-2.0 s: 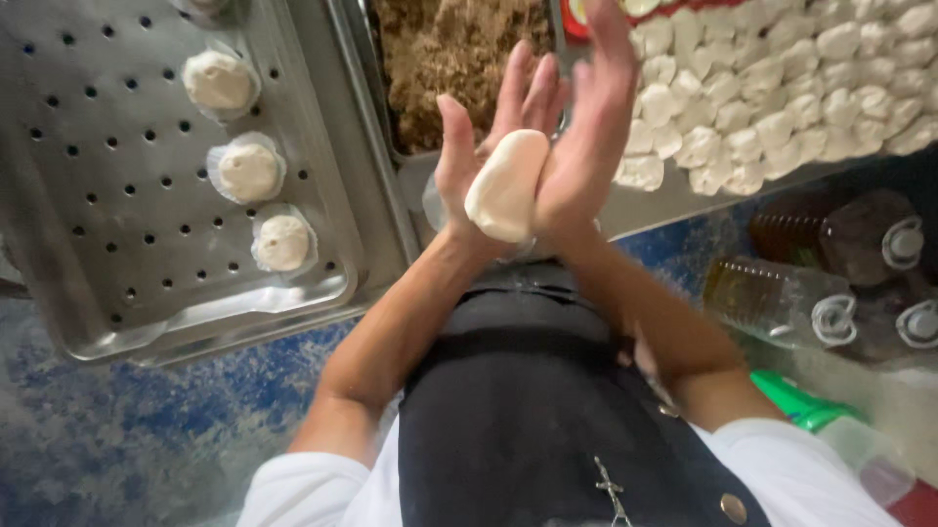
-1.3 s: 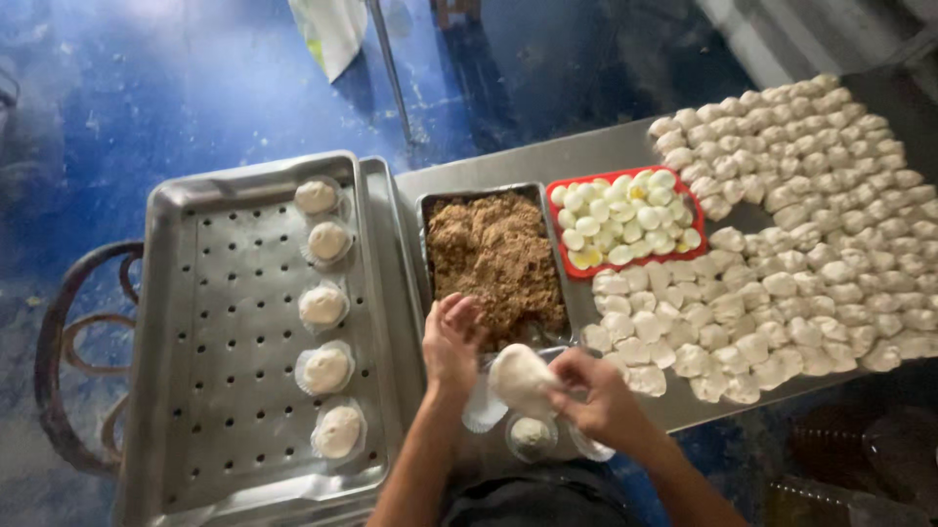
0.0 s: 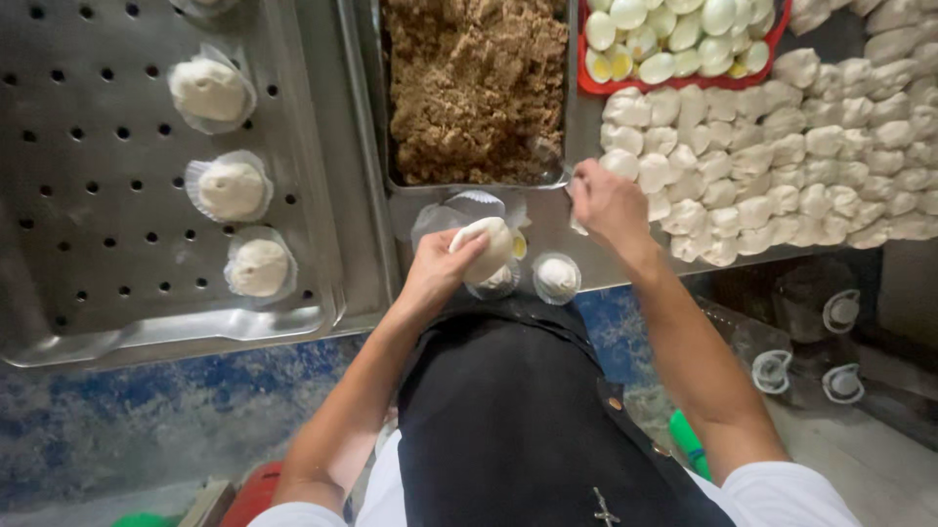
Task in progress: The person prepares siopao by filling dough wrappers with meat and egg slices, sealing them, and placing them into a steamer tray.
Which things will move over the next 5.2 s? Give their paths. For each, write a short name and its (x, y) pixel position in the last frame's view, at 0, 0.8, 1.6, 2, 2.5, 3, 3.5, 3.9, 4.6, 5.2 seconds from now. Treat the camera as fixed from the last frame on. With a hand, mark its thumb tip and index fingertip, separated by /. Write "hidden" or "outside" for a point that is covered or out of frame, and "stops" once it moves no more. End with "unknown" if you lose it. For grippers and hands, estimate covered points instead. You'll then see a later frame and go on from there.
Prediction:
dough wrapper shaped into a bun: (485, 247) (467, 226) (512, 115) (512, 134) (512, 144) (508, 149) (496, 156) (548, 229) (532, 189) (508, 179)
metal spoon: (558, 173) (553, 176) (608, 120) (606, 122) (602, 124) (585, 142) (577, 164) (568, 149) stops
boiled egg slice: (519, 244) (519, 244) (519, 244) (519, 244) (519, 244) (519, 244) (519, 244) (539, 228) (585, 191) (522, 186)
left hand: (484, 235)/(493, 229) (469, 220)/(471, 209) (507, 102)/(515, 95) (496, 118)/(508, 106) (503, 129)/(512, 114) (498, 134)/(508, 120) (503, 166)/(498, 131) (555, 226)/(545, 192) (528, 174)/(541, 150) (525, 195)/(522, 156)
right hand: (574, 178)/(575, 172) (550, 175)/(541, 175) (593, 176)/(592, 149) (594, 180)/(591, 155) (584, 178)/(580, 151) (575, 189)/(568, 163) (565, 155)/(565, 156) (522, 242)/(528, 220) (591, 187)/(592, 171) (540, 200)/(550, 180)

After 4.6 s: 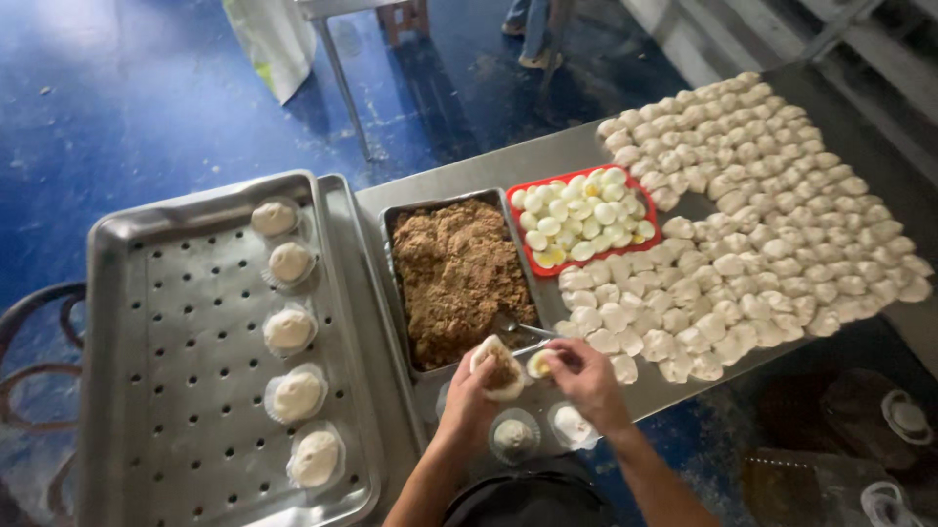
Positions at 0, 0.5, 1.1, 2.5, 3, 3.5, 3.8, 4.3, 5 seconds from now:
dough wrapper shaped into a bun: (498, 369) (478, 365) (491, 377) (485, 380) (474, 360) (487, 369) (494, 371) (499, 381) (504, 400)
boiled egg slice: (541, 363) (479, 362) (490, 352) (478, 377) (473, 356) (487, 363) (498, 368) (495, 372) hidden
left hand: (490, 358)/(498, 341) (491, 373)/(485, 348) (497, 381)/(491, 351) (483, 382)/(485, 351) (474, 373)/(461, 344) (487, 377)/(478, 347) (495, 376)/(496, 349) (505, 378)/(504, 358) (511, 413)/(513, 367)
right hand: (545, 359)/(543, 348) (499, 371)/(501, 355) (519, 357)/(520, 346) (499, 361)/(494, 354) (499, 377)/(509, 367) (511, 372)/(512, 356) (511, 368)/(515, 354) (517, 375)/(521, 368) (512, 407)/(505, 392)

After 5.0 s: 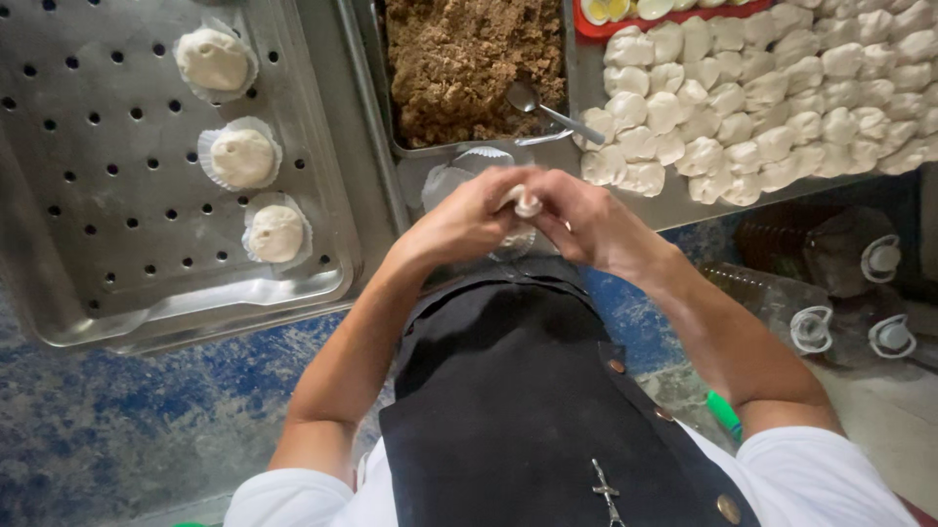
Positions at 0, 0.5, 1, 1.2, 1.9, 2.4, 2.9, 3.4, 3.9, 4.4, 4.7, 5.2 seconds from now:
dough wrapper shaped into a bun: (522, 202) (519, 169) (533, 179) (512, 171) (516, 185) (521, 176) (517, 179) (481, 158) (458, 198) (442, 215) (509, 210) (587, 202)
filled bun in paper liner: (513, 242) (513, 242) (513, 242) (513, 242) (513, 242) (513, 242) (513, 242) (513, 242) hidden hidden hidden (528, 210)
filled bun in paper liner: (567, 232) (567, 232) (567, 232) (567, 232) (567, 232) (567, 232) (567, 232) (567, 232) (567, 232) (567, 232) (567, 232) (636, 189)
white paper liner: (444, 189) (444, 189) (444, 189) (444, 189) (444, 189) (444, 189) (444, 189) (444, 189) (444, 189) (442, 233) (502, 228) (585, 219)
left hand: (527, 218)/(542, 159) (515, 177)/(523, 144) (513, 168)/(510, 113) (497, 177)/(501, 114) (497, 162)/(538, 150) (514, 168)/(534, 141) (506, 154)/(484, 90) (455, 141)/(458, 96) (336, 158)/(336, 126) (386, 181)/(424, 166) (440, 163)/(477, 159) (540, 241)/(538, 231)
right hand: (531, 213)/(527, 193) (530, 192)/(532, 158) (531, 178)/(537, 151) (543, 183)/(536, 160) (536, 196)/(539, 172) (547, 178)/(549, 162) (538, 182)/(547, 173) (505, 179)/(510, 131) (464, 215)/(456, 179) (445, 231)/(435, 186) (520, 236)/(518, 189) (614, 203)/(637, 171)

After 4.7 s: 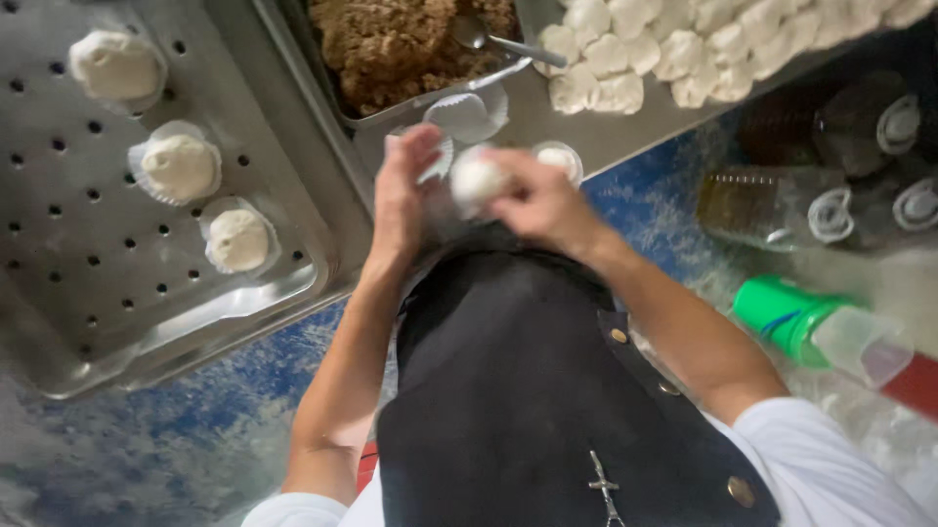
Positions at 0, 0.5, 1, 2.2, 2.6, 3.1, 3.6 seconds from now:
dough wrapper shaped into a bun: (478, 179) (562, 152) (540, 144) outside outside outside outside
filled bun in paper liner: hidden (504, 170) (473, 193) outside outside outside outside
filled bun in paper liner: (555, 162) (609, 128) hidden outside outside stops
white paper liner: (475, 199) (563, 170) (547, 162) outside outside outside outside
left hand: (393, 141)/(433, 128) (519, 203)/(515, 192) (481, 193)/(482, 193) outside outside outside outside
right hand: (495, 205)/(483, 154) (591, 147)/(609, 107) (583, 170)/(550, 125) outside outside outside outside

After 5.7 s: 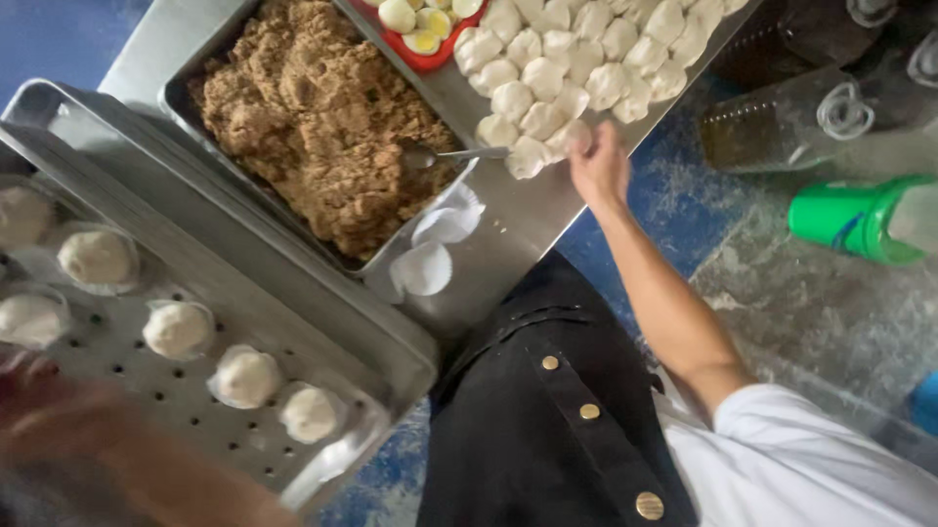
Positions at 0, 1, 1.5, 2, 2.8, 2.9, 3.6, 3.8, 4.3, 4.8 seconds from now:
dough wrapper: (576, 139) hidden hidden (655, 141) outside outside outside outside (929, 77) (337, 272)
left hand: outside (560, 226)/(529, 96) (513, 216)/(529, 85) (573, 40)/outside outside outside outside outside (916, 108)/(906, 59) (363, 317)/(324, 288)
right hand: (573, 142)/(594, 135) (567, 257)/(551, 148) (581, 232)/(560, 96) (720, 117)/(720, 86) outside outside unknown

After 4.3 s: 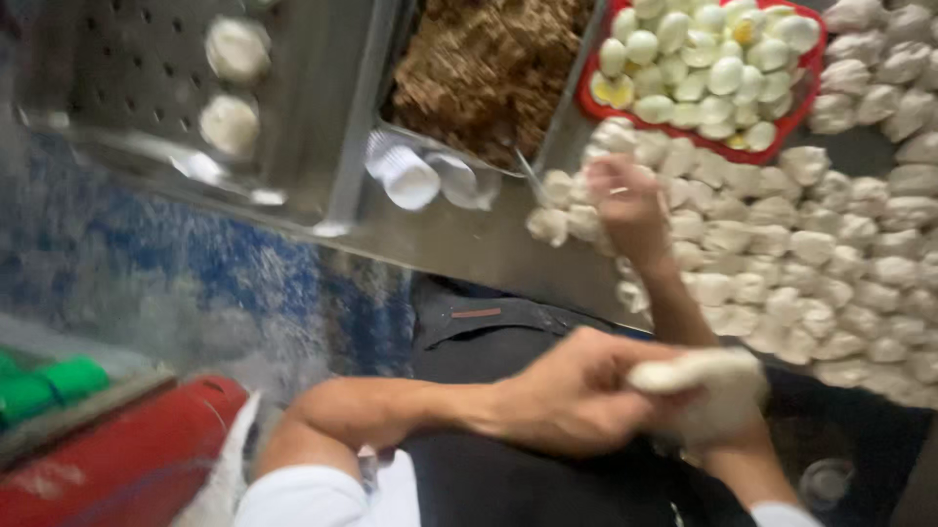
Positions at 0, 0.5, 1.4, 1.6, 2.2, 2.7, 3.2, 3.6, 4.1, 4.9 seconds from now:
metal spoon: (525, 168) (465, 80) (474, 120) (486, 121) (479, 63) (488, 111) (488, 68) (481, 121) (465, 110) (425, 83)
dough wrapper: (706, 392) outside (393, 135) (401, 122) (408, 39) (420, 111) (412, 45) (394, 81) (468, 97) (427, 90)
left hand: (677, 397)/(715, 370) (297, 41)/outside (388, 113)/(403, 119) (398, 105)/(416, 113) (385, 19)/(413, 17) (411, 93)/(425, 88) (426, 27)/(450, 17) (444, 28)/(463, 26) (439, 59)/(464, 64) (427, 90)/(435, 67)
right hand: (594, 171)/(599, 170) (490, 124)/(492, 107) (496, 138)/(494, 129) (504, 131)/(504, 130) (510, 137)/(505, 103) (509, 146)/(505, 138) (488, 132)/(491, 98) (475, 133)/(474, 123) (485, 148)/(486, 116) (454, 159)/(458, 124)

